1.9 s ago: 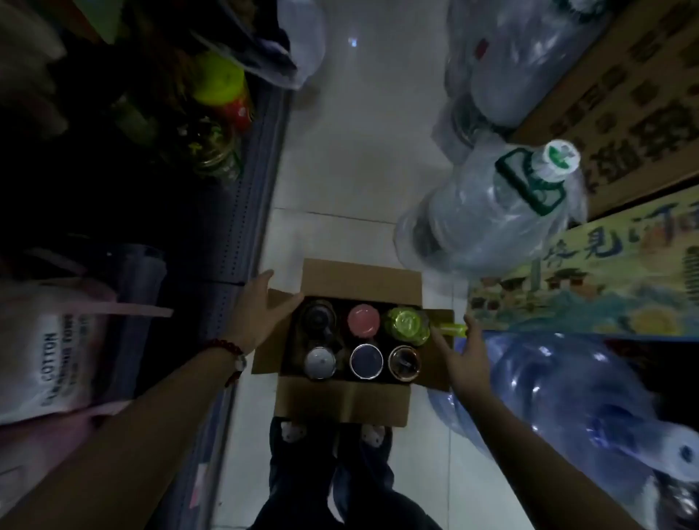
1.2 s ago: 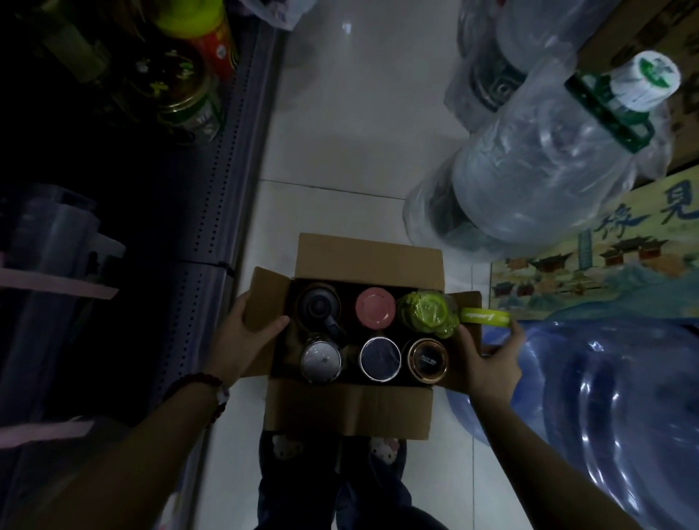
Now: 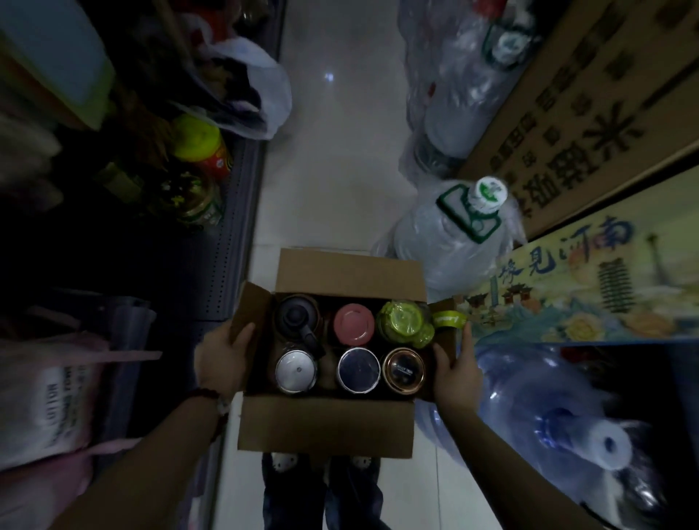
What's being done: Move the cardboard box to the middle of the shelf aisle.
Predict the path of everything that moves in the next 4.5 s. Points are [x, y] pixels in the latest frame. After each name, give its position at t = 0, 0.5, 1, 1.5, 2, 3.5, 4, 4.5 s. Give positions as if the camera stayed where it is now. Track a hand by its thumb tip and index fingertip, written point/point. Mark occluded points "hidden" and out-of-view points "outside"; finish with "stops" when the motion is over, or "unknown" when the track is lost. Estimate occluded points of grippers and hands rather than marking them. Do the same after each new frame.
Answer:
open cardboard box: [341, 352] [407, 265] [674, 282] hidden hidden hidden hidden hidden
clear bottle with black and orange lid: [297, 319] [313, 171] outside hidden hidden hidden hidden hidden
gold thermos: [403, 370] [597, 306] hidden hidden hidden hidden hidden hidden
glass bottle with silver lid: [296, 372] [305, 295] hidden hidden hidden hidden hidden hidden
dark navy thermos: [358, 370] [463, 301] outside hidden hidden hidden hidden hidden
red thermos: [354, 325] [443, 200] outside hidden hidden hidden hidden hidden
green sports bottle with strap: [403, 322] [546, 206] outside hidden hidden hidden hidden hidden
left hand: [251, 324]/[247, 329] [192, 172]/[198, 184] outside/[184, 41] unknown
right hand: [438, 344]/[470, 322] [638, 253]/[641, 244] outside unknown

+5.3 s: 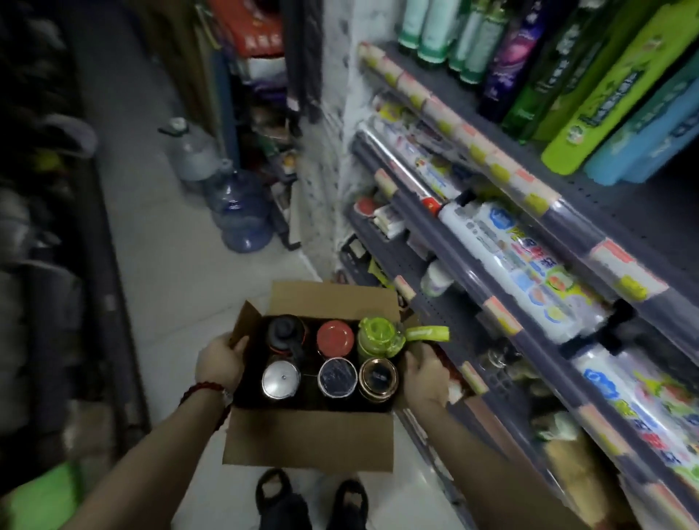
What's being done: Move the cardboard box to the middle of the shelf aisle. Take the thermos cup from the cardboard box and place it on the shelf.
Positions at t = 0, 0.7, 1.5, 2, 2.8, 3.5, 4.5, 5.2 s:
open cardboard box: [321, 374] [213, 367] [239, 366] [242, 367] [245, 368] [245, 368] [245, 368] hidden
clear bottle with black and orange lid: [286, 337] [150, 346] [207, 358] [206, 360] [206, 364] [208, 366] [163, 250] outside
gold thermos: [378, 379] [243, 344] [258, 352] [261, 353] [260, 354] [262, 354] [225, 245] outside
glass bottle with silver lid: [281, 380] [166, 385] [217, 378] [221, 379] [221, 379] [221, 379] [221, 379] hidden
dark navy thermos: [337, 379] [219, 363] [245, 362] [246, 361] [246, 363] [246, 363] [246, 363] hidden
red thermos: [334, 339] [210, 335] [237, 347] [238, 346] [236, 347] [236, 347] [236, 347] hidden
green sports bottle with strap: [379, 338] [245, 318] [257, 334] [259, 335] [256, 337] [256, 337] [256, 337] hidden
left hand: [246, 338]/[242, 347] [120, 366]/[123, 374] [186, 370]/[188, 373] [184, 373]/[180, 377] [218, 354]/[209, 346] [216, 354]/[211, 350] [188, 237]/[180, 231] outside
right hand: [411, 351]/[416, 347] [274, 319]/[281, 314] [275, 333]/[277, 330] [280, 333]/[284, 335] [255, 356]/[265, 340] [258, 358]/[261, 341] [222, 242]/[240, 215] outside

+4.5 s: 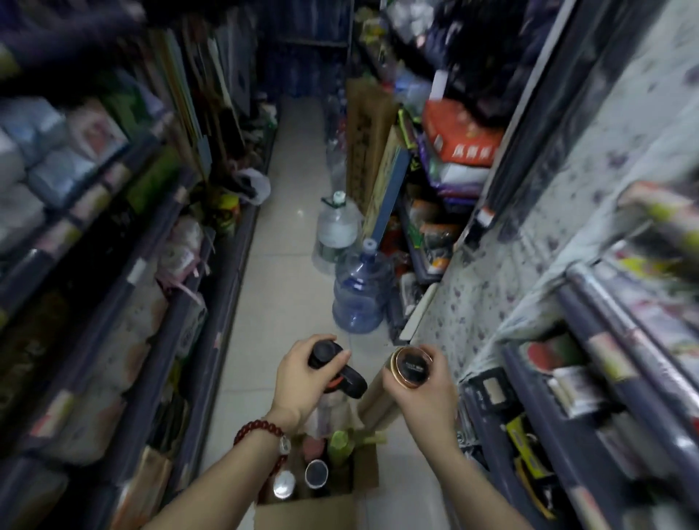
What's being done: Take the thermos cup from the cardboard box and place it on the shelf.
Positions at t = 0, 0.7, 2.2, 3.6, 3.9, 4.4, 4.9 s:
clear bottle with black and orange lid: [331, 385] [655, 91] hidden hidden hidden hidden hidden
gold thermos: [393, 388] outside hidden hidden hidden hidden hidden
left hand: [349, 354]/[340, 340] outside/[667, 90] unknown
right hand: [382, 373]/[412, 344] outside unknown

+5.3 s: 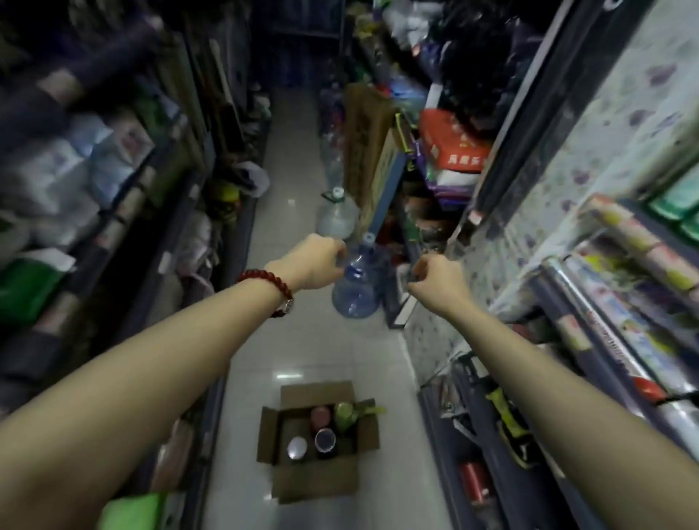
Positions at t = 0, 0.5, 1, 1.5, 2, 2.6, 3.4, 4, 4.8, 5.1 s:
glass bottle with silver lid: [297, 448] [297, 448] [297, 448] [297, 451] [296, 452] [306, 415] [427, 237] [680, 45] hidden hidden
dark navy thermos: [325, 441] [325, 441] [325, 441] [323, 443] [324, 442] [338, 414] [461, 254] outside hidden hidden
left hand: [343, 266]/[342, 258] [302, 373]/[302, 365] [297, 438]/[291, 431] [304, 446]/[292, 431] [309, 458]/[294, 437] [322, 422]/[307, 407] [443, 226]/[418, 189] outside unknown
right hand: [413, 286]/[412, 281] [358, 387]/[361, 378] [326, 439]/[332, 421] [316, 446]/[332, 427] [312, 449]/[328, 433] [321, 424]/[343, 404] [435, 224]/[460, 199] outside unknown

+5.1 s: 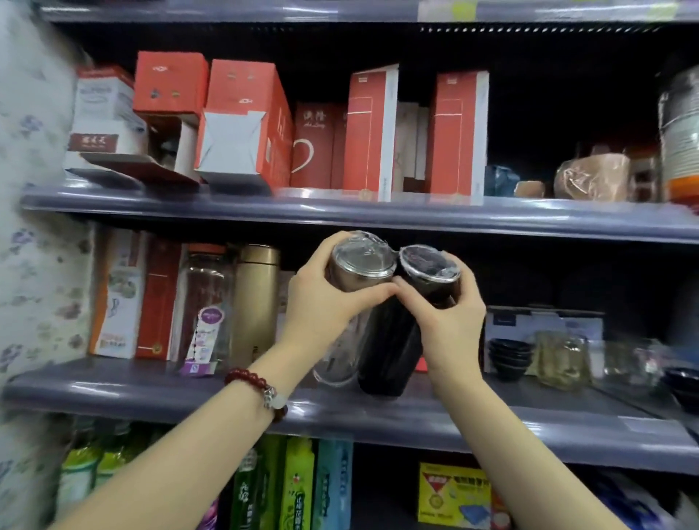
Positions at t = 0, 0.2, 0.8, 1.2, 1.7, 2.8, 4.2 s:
glass bottle with silver lid: [352, 309] [343, 316] [335, 321] [335, 318] [326, 320] stops
dark navy thermos: [404, 322] [396, 320] [383, 324] [386, 317] stops
left hand: [397, 290]/[367, 240] [386, 270]/[357, 241] [363, 284]/[339, 266] [327, 344]/[318, 311] [149, 453]/[157, 458] unknown
right hand: [396, 281]/[430, 252] [383, 265]/[409, 248] [364, 282]/[387, 275] [372, 343]/[388, 333] [197, 469]/[209, 457] unknown

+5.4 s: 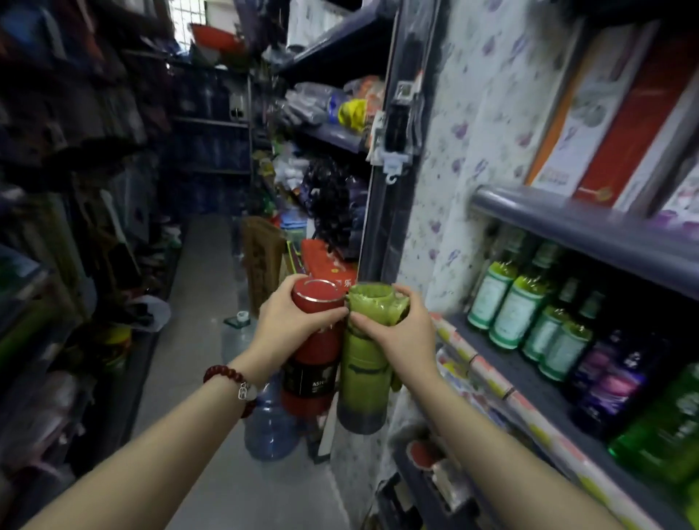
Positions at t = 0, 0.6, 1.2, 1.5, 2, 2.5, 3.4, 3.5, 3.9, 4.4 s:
red thermos: [313, 348] [430, 140] [544, 17] [563, 72] [545, 108] [537, 115] [545, 119] [543, 118] [547, 123] [547, 124]
green sports bottle with strap: [368, 356] [500, 160] [583, 59] [619, 77] [606, 84] [584, 89] [586, 102] [589, 103] [601, 105] [605, 106]
left hand: [348, 314]/[322, 284] [479, 122]/[448, 68] [571, 39]/outside [603, 72]/outside [610, 62]/[599, 19] [595, 42]/[572, 38] [552, 87]/[542, 58] [547, 109]/[533, 76] [560, 159]/[519, 127] [542, 156]/[532, 129]
right hand: [349, 318]/[385, 288] [495, 121]/[554, 105] outside [659, 27]/outside [648, 3]/outside [611, 8]/outside [583, 110]/[670, 49] [583, 125]/[662, 68] [558, 145]/[646, 123] [568, 143]/[643, 121]

